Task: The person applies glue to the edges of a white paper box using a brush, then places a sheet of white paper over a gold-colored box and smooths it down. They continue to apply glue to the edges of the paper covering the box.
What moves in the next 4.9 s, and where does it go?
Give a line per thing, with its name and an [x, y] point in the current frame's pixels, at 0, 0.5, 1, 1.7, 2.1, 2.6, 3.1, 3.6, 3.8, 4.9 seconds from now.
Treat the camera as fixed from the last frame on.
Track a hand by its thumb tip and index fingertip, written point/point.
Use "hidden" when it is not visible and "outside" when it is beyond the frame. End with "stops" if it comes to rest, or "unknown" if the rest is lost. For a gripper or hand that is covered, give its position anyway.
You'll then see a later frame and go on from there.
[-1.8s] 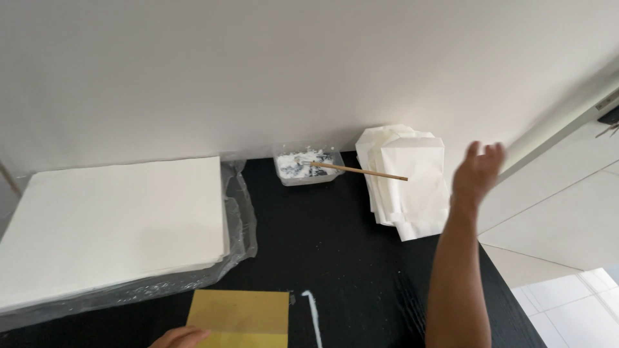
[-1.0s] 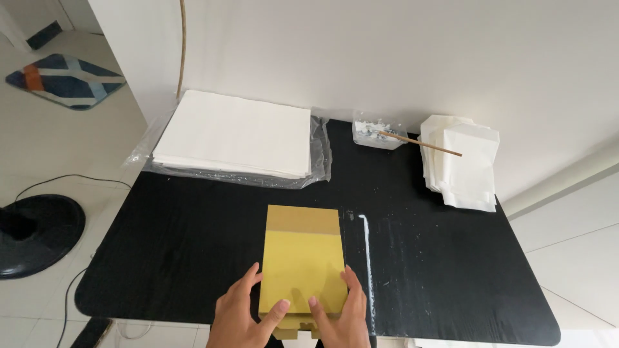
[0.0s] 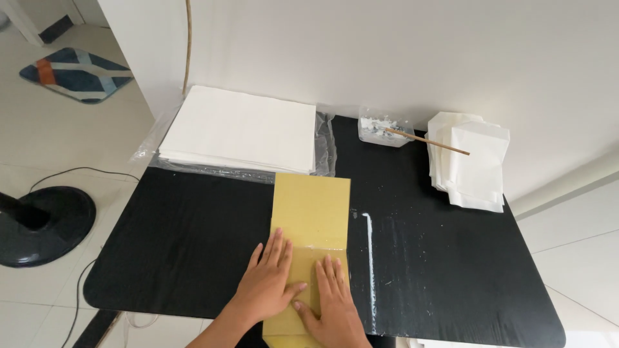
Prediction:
gold cardboard template: [307, 259] [308, 262] [314, 239] [316, 225] [316, 220] [316, 224] [318, 224] [318, 222] [317, 223] [321, 215]
white paper sheet: [244, 128] [244, 128] [244, 128] [244, 128] [244, 128] [244, 128] [249, 126] [248, 125] [247, 122] [193, 251]
left hand: [306, 283]/[290, 240] [308, 287]/[296, 245] [314, 253]/[301, 215] [309, 235]/[301, 201] [309, 228]/[297, 197] [276, 172]/[274, 148] [258, 162]/[267, 164] [261, 157]/[264, 165] [263, 156]/[263, 165] [177, 324]/[162, 327]
right hand: [295, 300]/[318, 261] [295, 304]/[320, 268] [304, 273]/[324, 242] [289, 296]/[308, 275] [294, 291]/[308, 265] [297, 293]/[312, 269] [315, 300]/[315, 269] [317, 291]/[317, 267] [317, 295]/[318, 268] [345, 246]/[343, 249]

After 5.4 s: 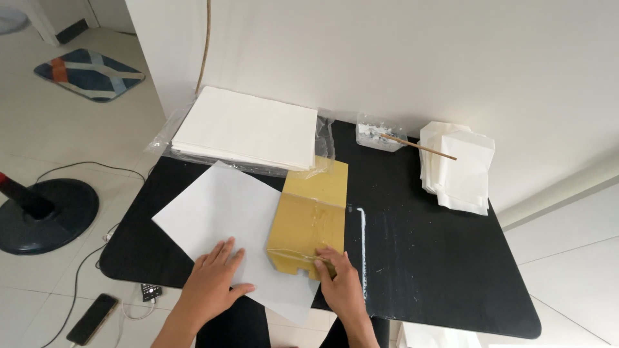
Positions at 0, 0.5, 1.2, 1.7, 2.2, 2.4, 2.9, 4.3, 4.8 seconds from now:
white paper sheet: [237, 235] [262, 245] [280, 251] [279, 250] [281, 247] [280, 248] [274, 245] stops
left hand: [252, 287]/[242, 252] [259, 285]/[258, 255] [284, 286]/[263, 245] [284, 287]/[263, 245] [286, 286]/[264, 244] [287, 286]/[266, 244] [286, 286]/[265, 245] stops
right hand: [318, 261]/[316, 252] [318, 263]/[318, 255] [322, 260]/[321, 252] [321, 261]/[319, 255] [319, 261]/[317, 256] [319, 262]/[317, 258] [322, 262]/[317, 255] [325, 261]/[318, 261] [311, 274]/[316, 263]

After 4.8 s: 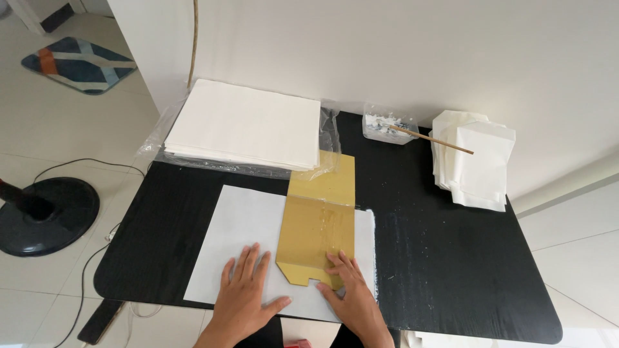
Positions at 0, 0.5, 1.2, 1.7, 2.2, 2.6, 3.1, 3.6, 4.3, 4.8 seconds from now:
gold cardboard template: [318, 218] [318, 218] [319, 219] [325, 217] [330, 181] [326, 186] stops
white paper sheet: [275, 252] [274, 252] [275, 255] [290, 246] [316, 256] [318, 258] [319, 258] [315, 255] stops
left hand: [289, 298]/[267, 254] [231, 316]/[216, 251] [296, 307]/[267, 252] [283, 294]/[268, 246] [323, 257]/[301, 225] [310, 254]/[298, 223] [315, 261]/[309, 216] [314, 281]/[308, 214] [281, 317]/[287, 275] [258, 336]/[272, 312]
right hand: [318, 286]/[323, 272] [317, 285]/[324, 272] [318, 284]/[323, 271] [318, 284]/[324, 270] [315, 296]/[329, 257] [328, 288]/[336, 260] [344, 270]/[349, 256] [311, 270]/[321, 246] stops

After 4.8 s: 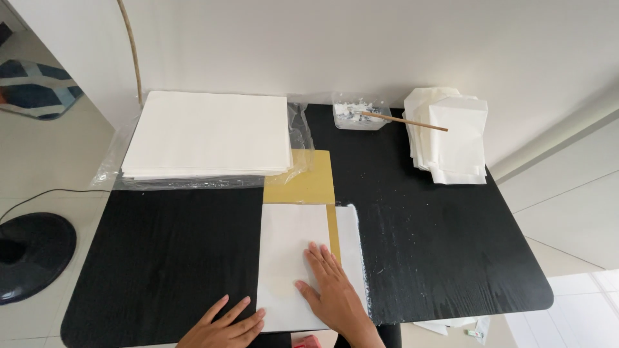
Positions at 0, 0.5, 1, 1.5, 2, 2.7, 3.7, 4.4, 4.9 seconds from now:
left hand: outside/[263, 327] [273, 314]/[277, 252] [294, 295]/[307, 225] [308, 285]/[318, 224] [307, 289]/[319, 222] [310, 282]/[320, 223] [313, 284]/[320, 220] [337, 265]/[326, 214] [336, 262]/[335, 214]
right hand: [296, 280]/[304, 249] [299, 285]/[307, 251] [304, 291]/[307, 253] [326, 238]/[338, 206] [327, 227]/[340, 203] [342, 227]/[348, 247] [323, 229]/[329, 244] [352, 252]/[345, 239] [340, 285]/[341, 257]

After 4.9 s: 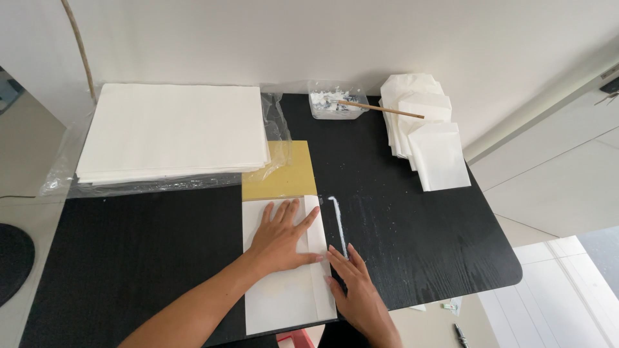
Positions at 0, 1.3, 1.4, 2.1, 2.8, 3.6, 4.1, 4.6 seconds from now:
white paper sheet: [287, 265] [286, 263] [287, 263] [288, 264] [286, 266] [278, 267] [290, 267] [287, 241]
left hand: [323, 257]/[319, 208] [324, 269]/[313, 209] [324, 269]/[313, 209] [325, 275]/[308, 210] [320, 268]/[310, 207] [307, 272]/[300, 204] [308, 276]/[322, 221] [307, 267]/[323, 218]
right hand: [328, 280]/[327, 252] [338, 319]/[329, 301] [339, 325]/[330, 304] [324, 243]/[319, 225] [336, 294]/[331, 271] [301, 322]/[321, 285] [348, 287]/[370, 260] [375, 111]/[373, 121]

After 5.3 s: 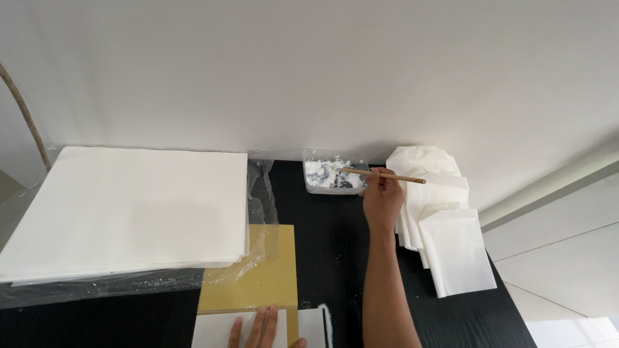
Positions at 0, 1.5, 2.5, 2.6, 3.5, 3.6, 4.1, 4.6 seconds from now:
wooden glue brush: [381, 175] [396, 165] [397, 260] [395, 257] [379, 252] stops
left hand: [305, 341]/[274, 311] outside/[304, 338] outside/[307, 343] outside/[307, 342] outside stops
right hand: [376, 170]/[370, 173] [406, 165]/[396, 165] [393, 261]/[386, 258] [388, 262]/[382, 258] [365, 261]/[367, 258] [367, 261]/[370, 259] stops

